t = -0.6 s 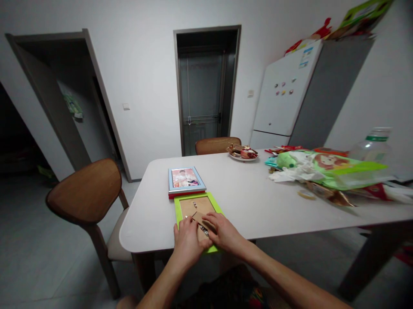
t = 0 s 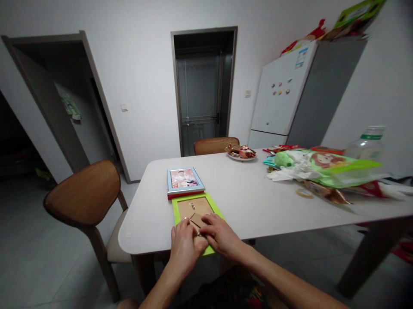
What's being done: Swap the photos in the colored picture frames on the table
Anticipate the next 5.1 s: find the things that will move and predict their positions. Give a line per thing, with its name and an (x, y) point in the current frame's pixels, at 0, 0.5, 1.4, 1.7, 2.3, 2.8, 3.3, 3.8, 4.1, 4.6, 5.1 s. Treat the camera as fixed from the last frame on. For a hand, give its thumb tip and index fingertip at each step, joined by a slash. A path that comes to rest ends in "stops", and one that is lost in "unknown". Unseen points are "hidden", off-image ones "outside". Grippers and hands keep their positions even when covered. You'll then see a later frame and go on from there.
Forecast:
lime green picture frame: (197, 222) (198, 225) (196, 225) (198, 227) (199, 226) (199, 227) (201, 227) (206, 203) (225, 198) (240, 200) (239, 202)
left hand: (203, 243)/(198, 235) (205, 258)/(195, 246) (197, 258)/(191, 253) (194, 261)/(190, 254) (193, 261)/(190, 254) (196, 263)/(192, 255) (201, 268)/(200, 247) (210, 230)/(210, 222) (217, 207)/(202, 190) (235, 223)/(231, 212) (187, 204)/(183, 201)
right hand: (207, 235)/(197, 232) (207, 257)/(201, 250) (185, 232)/(186, 232) (192, 206)/(194, 211) (189, 204)/(190, 205) (189, 203)/(191, 203) (196, 194)/(198, 199) (215, 214)/(209, 216) (235, 204)/(233, 196) (259, 197)/(256, 191) (192, 194)/(190, 187)

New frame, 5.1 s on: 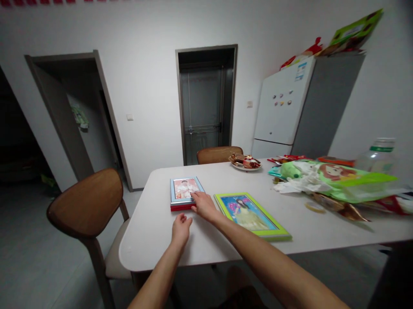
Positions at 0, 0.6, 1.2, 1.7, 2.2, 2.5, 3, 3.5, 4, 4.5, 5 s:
light blue picture frame: (187, 190) (180, 199) (197, 242) (197, 241) (197, 241) (196, 242) (195, 242) (196, 240) (198, 242) (197, 239) (200, 243)
brown backing board with stand: hidden hidden (197, 242) (196, 241) (196, 240) (195, 241) (195, 241) (195, 239) (196, 241) (196, 238) (179, 233)
left hand: (191, 217)/(186, 212) (184, 226)/(179, 212) (211, 285)/(218, 262) (200, 289)/(197, 270) (198, 289)/(196, 264) (199, 289)/(196, 271) (197, 288)/(195, 272) (193, 280)/(191, 275) (199, 282)/(194, 273) (200, 284)/(197, 271) (168, 233)/(165, 226)
right hand: (196, 205)/(194, 198) (189, 211)/(186, 201) (219, 242)/(209, 229) (217, 238)/(211, 230) (209, 229)/(207, 229) (205, 261)/(198, 257) (194, 247)/(190, 247) (180, 241)/(179, 244) (189, 217)/(191, 219) (199, 246)/(198, 237) (187, 232)/(185, 224)

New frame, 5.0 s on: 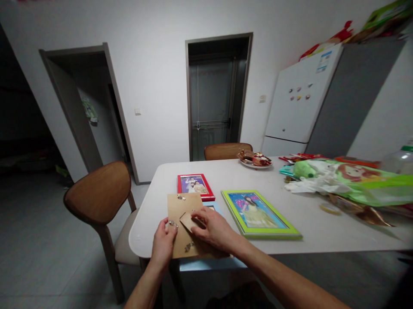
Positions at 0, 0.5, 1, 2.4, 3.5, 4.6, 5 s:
light blue picture frame: (208, 236) (207, 233) (203, 223) (208, 232) stops
brown backing board with stand: (188, 225) (161, 229) stops
pink wedding photo with cream back: hidden (206, 232) (200, 220) (177, 219) (211, 227) (206, 230) (206, 230)
left hand: (177, 224)/(173, 218) (148, 227)/(144, 218) (225, 242)/(216, 211) (182, 244)/(185, 222) (199, 249)/(200, 233) (202, 251)/(206, 245) (200, 250)/(204, 246)
right hand: (195, 225)/(193, 217) (227, 228)/(222, 215) (216, 215)/(215, 195) (190, 216)/(191, 198) (220, 217)/(213, 207) (214, 222)/(214, 212) (223, 243)/(216, 226)

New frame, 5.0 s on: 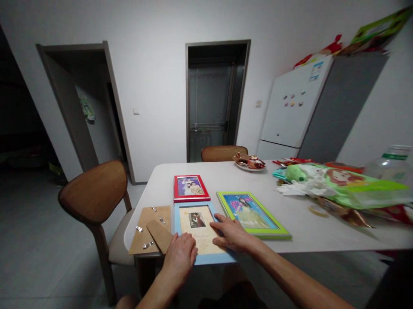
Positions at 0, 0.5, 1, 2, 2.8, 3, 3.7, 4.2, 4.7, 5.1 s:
brown backing board with stand: (154, 228) (157, 228) (157, 220) (199, 229) (200, 229) (201, 230) stops
left hand: (194, 248)/(198, 245) (149, 257)/(147, 234) (151, 247)/(151, 231) (192, 247)/(195, 246) (214, 267)/(214, 252) (212, 266)/(212, 253) (199, 273)/(193, 243) (198, 268)/(196, 251) (197, 269)/(195, 244) (196, 269)/(194, 244)
right hand: (216, 242)/(210, 226) (195, 240)/(192, 223) (166, 243)/(160, 227) (214, 240)/(206, 234) (214, 221)/(210, 222) (216, 222)/(212, 224) (202, 257)/(197, 259) (191, 233)/(186, 233) (190, 236)/(186, 241) (192, 212)/(191, 215)

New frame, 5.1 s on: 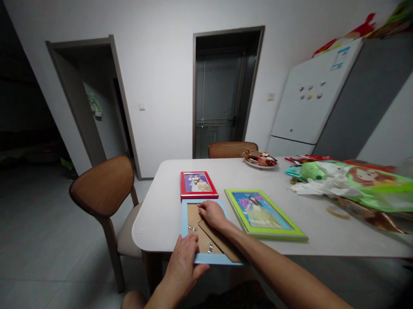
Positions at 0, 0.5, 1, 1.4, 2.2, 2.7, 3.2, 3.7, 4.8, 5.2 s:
light blue picture frame: (208, 230) (208, 230) (208, 228) (223, 195) (216, 207) (259, 203) stops
red picture frame with purple photo: (197, 184) (197, 184) (197, 184) (197, 184) (197, 184) (197, 184) (197, 184) (197, 184) (213, 199) (210, 226)
pink wedding photo with cream back: hidden hidden hidden hidden (216, 206) (259, 201) stops
left hand: (205, 267)/(203, 241) (204, 267)/(202, 243) (215, 267)/(222, 249) (230, 215)/(223, 206) (211, 213)/(205, 200) (256, 217)/(249, 204) (246, 228)/(246, 210) (205, 207)/(202, 192) (209, 223)/(207, 206) (233, 266)/(239, 242)
right hand: (200, 209)/(198, 211) (200, 203)/(201, 203) (227, 202)/(223, 199) (233, 215)/(231, 208) (230, 219)/(229, 204) (285, 208)/(284, 201) (284, 210)/(279, 205) (237, 198)/(234, 191) (229, 191)/(222, 185) (225, 221)/(217, 210)

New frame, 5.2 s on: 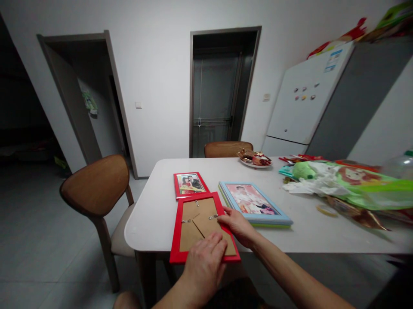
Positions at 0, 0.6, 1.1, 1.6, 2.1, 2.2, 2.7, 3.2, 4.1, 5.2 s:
brown backing board with stand: (202, 225) (203, 227) (202, 227) (200, 227) (201, 227) (201, 227) (200, 229) (202, 227) (162, 218) (155, 226)
purple wedding photo with cream back: hidden hidden hidden hidden hidden hidden hidden hidden (203, 227) (200, 218)
left hand: (224, 264)/(230, 241) (199, 272)/(197, 249) (199, 270)/(195, 252) (199, 271)/(196, 255) (199, 270)/(197, 252) (199, 270)/(196, 251) (199, 272)/(195, 255) (198, 267)/(196, 245) (152, 222)/(148, 216) (226, 252)/(214, 222)
right hand: (218, 220)/(210, 209) (220, 224)/(215, 220) (213, 218)/(210, 214) (203, 246)/(199, 247) (185, 218)/(185, 221) (186, 216)/(186, 216) (194, 214)/(193, 208) (206, 234)/(201, 220) (216, 219)/(214, 211) (217, 213)/(215, 197)

